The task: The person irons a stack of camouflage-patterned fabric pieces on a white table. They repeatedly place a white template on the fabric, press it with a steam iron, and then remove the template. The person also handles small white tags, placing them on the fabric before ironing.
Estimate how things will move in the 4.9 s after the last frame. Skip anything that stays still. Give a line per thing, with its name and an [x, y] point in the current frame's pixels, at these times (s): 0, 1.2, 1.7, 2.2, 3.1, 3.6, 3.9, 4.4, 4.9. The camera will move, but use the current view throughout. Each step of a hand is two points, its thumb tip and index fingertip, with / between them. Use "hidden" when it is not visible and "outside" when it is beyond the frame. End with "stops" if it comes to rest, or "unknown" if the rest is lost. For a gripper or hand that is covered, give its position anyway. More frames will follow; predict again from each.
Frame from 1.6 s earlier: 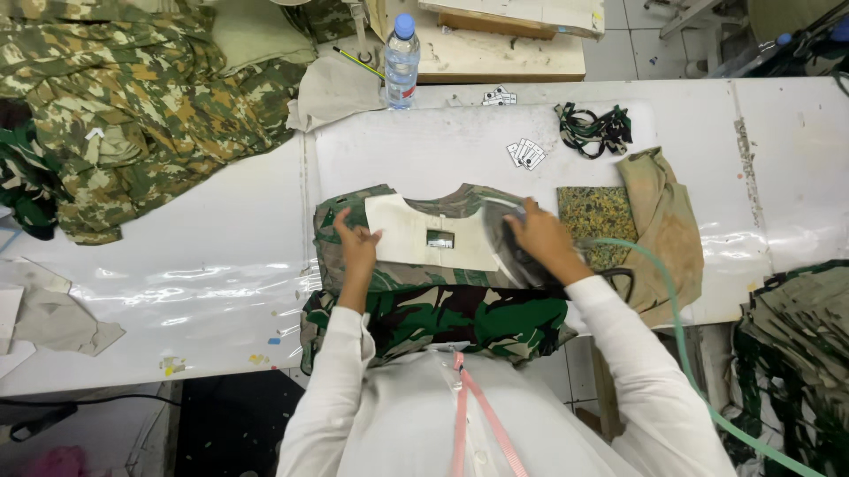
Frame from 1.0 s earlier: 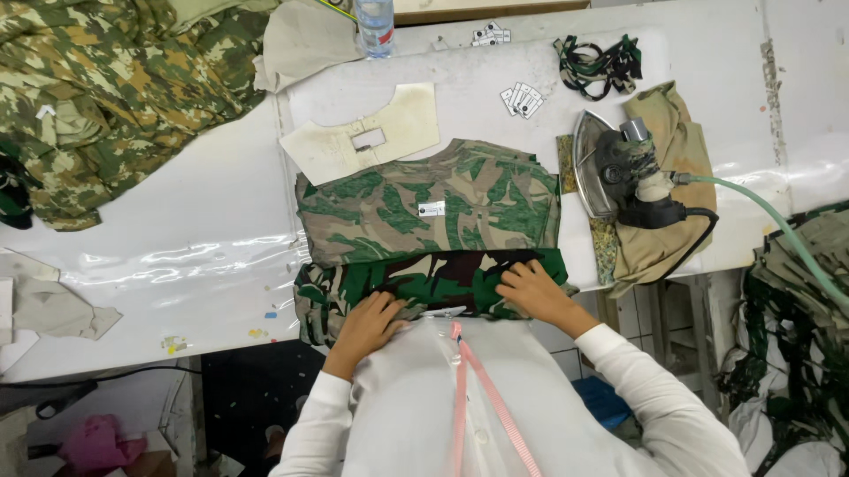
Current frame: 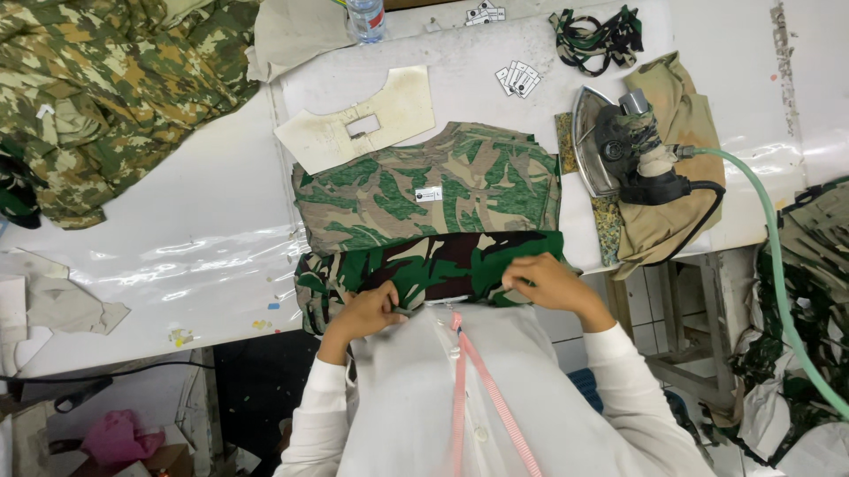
white neckline template with window: [359, 125] [359, 125] [359, 125] [359, 125] [368, 102] [439, 193] stops
camouflage fabric panel: [435, 269] [442, 251] [432, 184] [421, 184] [428, 190] stops
left hand: [403, 314]/[395, 306] [364, 265]/[368, 253] [380, 172]/[381, 164] [341, 175]/[315, 161] [322, 126]/[314, 127] [373, 191]/[364, 188] [402, 182]/[400, 158] [418, 206]/[399, 172] [416, 207]/[397, 173]
right hand: [508, 285]/[508, 291] [539, 240]/[519, 227] [499, 155]/[492, 143] [419, 165]/[416, 144] [414, 229]/[402, 208] [482, 188]/[488, 160] [477, 182]/[481, 155] stops

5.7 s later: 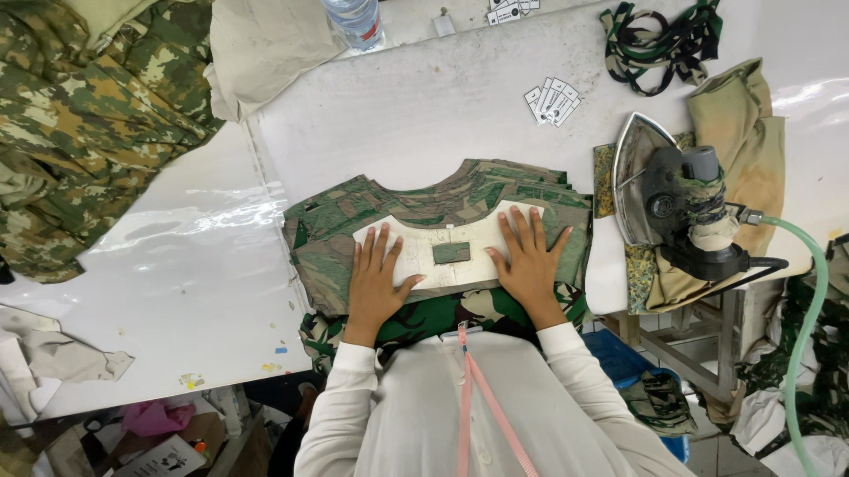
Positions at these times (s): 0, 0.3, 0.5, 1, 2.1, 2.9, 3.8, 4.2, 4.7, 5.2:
small white printed tag: hidden hidden hidden hidden [560, 104] [543, 101] [454, 249] [454, 248] [455, 249] [458, 255]
left hand: [426, 277]/[402, 240] [427, 279]/[411, 238] [427, 279]/[412, 238] [429, 281]/[416, 240] [431, 281]/[417, 241] [430, 280]/[415, 239] [430, 282]/[432, 245] [431, 283]/[442, 256] stops
right hand: [487, 246]/[498, 215] [497, 239]/[499, 213] [497, 238]/[499, 214] [499, 239]/[501, 215] [538, 124]/[579, 83] [545, 109]/[555, 96] [465, 248]/[464, 247] [467, 243]/[472, 245] [466, 249]/[473, 246] [665, 195]/[723, 177]

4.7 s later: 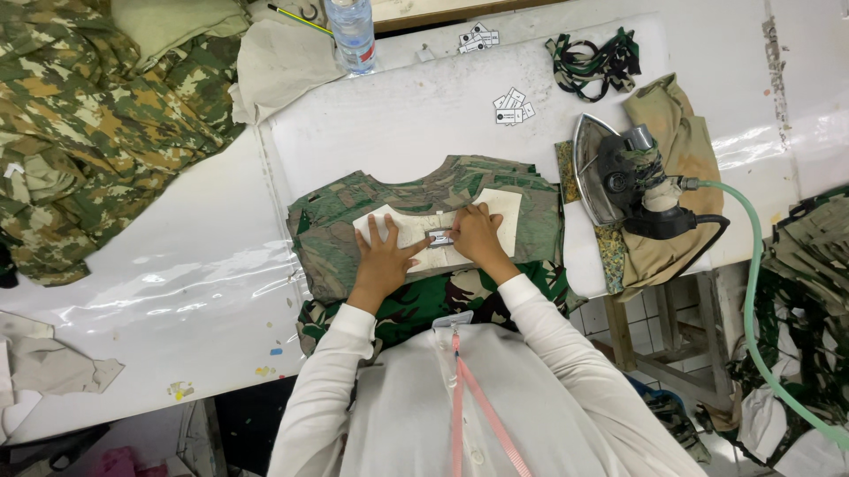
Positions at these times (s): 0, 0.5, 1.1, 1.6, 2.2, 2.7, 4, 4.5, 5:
steam iron with green hose: [629, 178] [630, 181] [630, 179] [620, 178] [490, 232] [433, 226] [630, 207] stops
camouflage fabric panel: [436, 297] [436, 297] [436, 297] [436, 297] [436, 297] [436, 297] [436, 297] [442, 311] [441, 245]
left hand: [421, 262]/[428, 238] [420, 263]/[430, 239] [420, 262]/[430, 241] [416, 260]/[432, 236] [418, 264]/[429, 242] [369, 254]/[330, 233] [378, 350]/[394, 332] [400, 347]/[382, 329] [332, 249]/[335, 244]
right hand: [451, 237]/[457, 233] [611, 164]/[649, 136] [461, 256]/[457, 239] [622, 160]/[660, 125] [479, 237]/[467, 208] [403, 231]/[411, 211] [515, 298]/[532, 284] [530, 285]/[537, 283] [557, 213]/[555, 204]

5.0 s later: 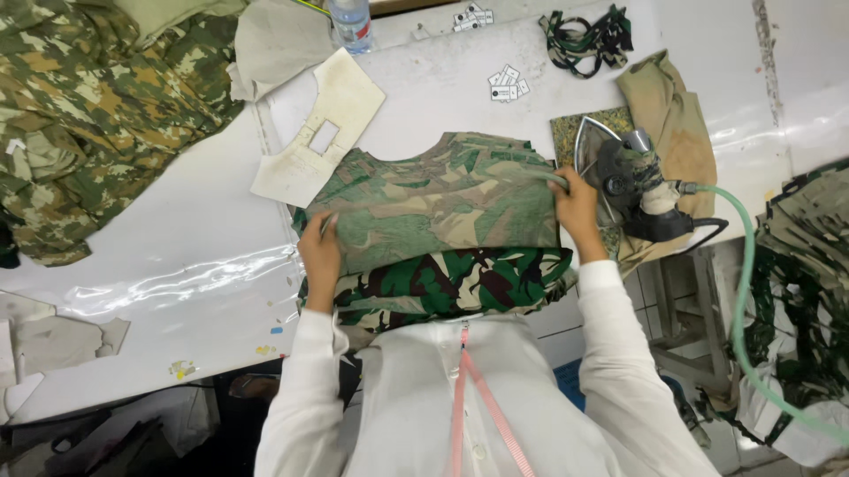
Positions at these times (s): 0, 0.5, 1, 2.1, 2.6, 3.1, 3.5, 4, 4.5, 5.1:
white neckline template with window: [321, 135] [321, 135] [309, 122] [443, 201] [437, 204] stops
camouflage fabric panel: [440, 219] [431, 202] [429, 211] stops
left hand: [333, 222]/[336, 218] [419, 212]/[418, 184] [276, 174]/[247, 187] [375, 206]/[369, 201] [410, 215]/[408, 187] [415, 224]/[404, 189] [415, 225]/[403, 190] stops
right hand: [555, 185]/[553, 177] [463, 200]/[454, 177] [441, 251]/[423, 243] [486, 233]/[472, 224] [476, 199]/[482, 175] stops

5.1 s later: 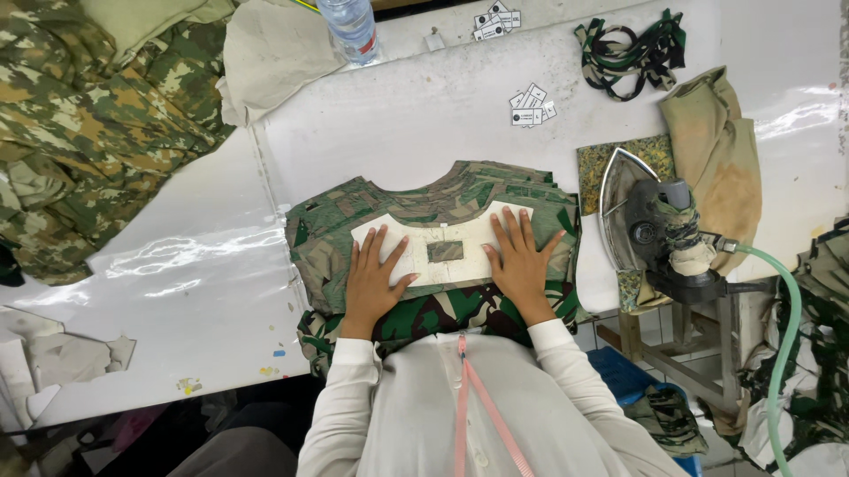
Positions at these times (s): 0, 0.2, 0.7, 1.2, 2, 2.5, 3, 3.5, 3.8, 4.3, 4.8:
steam iron with green hose: [659, 225] [659, 225] [659, 225] [659, 225] [659, 225] [659, 225] [659, 225] [659, 225] [659, 225] [659, 225] [599, 230]
small white printed tag: hidden hidden hidden [515, 100] [479, 121] [458, 139] [464, 123] [448, 233] stops
small white printed tag: hidden hidden hidden hidden [477, 134] [454, 151] [453, 143] [462, 146] stops
left hand: [419, 276]/[408, 239] [420, 278]/[408, 241] [422, 276]/[410, 238] [422, 274]/[409, 237] [419, 274]/[407, 236] [419, 274]/[407, 237] [417, 276]/[405, 238] [421, 280]/[423, 248] [426, 283]/[436, 257] stops
right hand: [485, 243]/[491, 215] [485, 245]/[491, 219] [516, 120]/[532, 96] [518, 127]/[531, 116] [482, 149]/[494, 135] [462, 160]/[466, 151] [463, 142]/[465, 142] [458, 245]/[455, 241] [458, 244]/[463, 236] [512, 231]/[528, 205] [597, 231]/[616, 195]

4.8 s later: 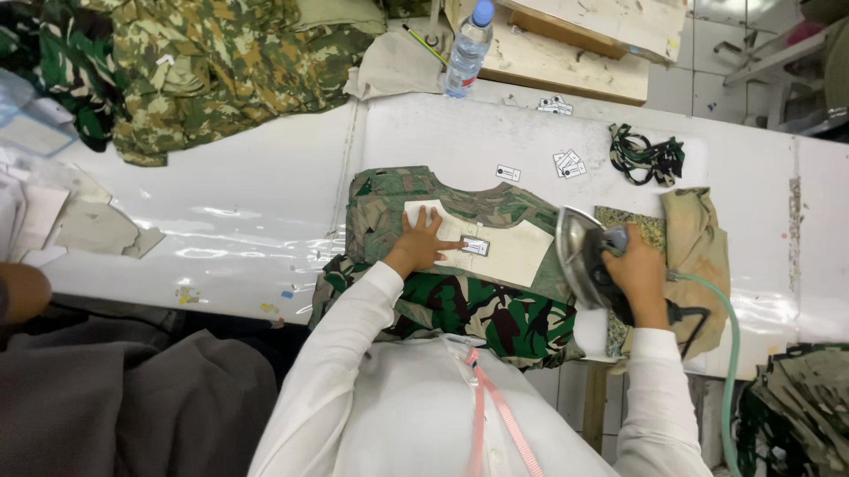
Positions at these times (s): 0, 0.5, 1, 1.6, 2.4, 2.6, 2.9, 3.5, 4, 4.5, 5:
steam iron with green hose: [601, 266] [517, 255] [480, 235] [642, 263] [653, 262] stops
white neckline template with window: [475, 245] [475, 245] [475, 245] [432, 157] [410, 136] [410, 136] [410, 136] [410, 136] [410, 136] [411, 134] [467, 245]
camouflage fabric panel: [459, 311] [459, 311] [459, 311] [459, 311] [458, 309] [460, 312] [470, 303] [478, 234] [468, 221] [478, 219] [478, 219]
left hand: [448, 258]/[464, 243] [446, 257]/[460, 238] [421, 237]/[395, 210] [382, 175]/[357, 151] [420, 317]/[417, 309] [413, 324]/[407, 322] [411, 290]/[415, 287] [440, 198]/[454, 180] [404, 204]/[399, 181] [371, 137]/[348, 125] [426, 212]/[410, 202]
right hand: [603, 254]/[623, 230] [495, 244]/[509, 222] [459, 202]/[476, 191] [644, 224]/[670, 225] [511, 341]/[517, 336] [522, 338]/[527, 337] [530, 304]/[535, 309] [557, 245]/[557, 233] [511, 234]/[512, 212] [534, 226]/[549, 207] [569, 239]/[582, 225]

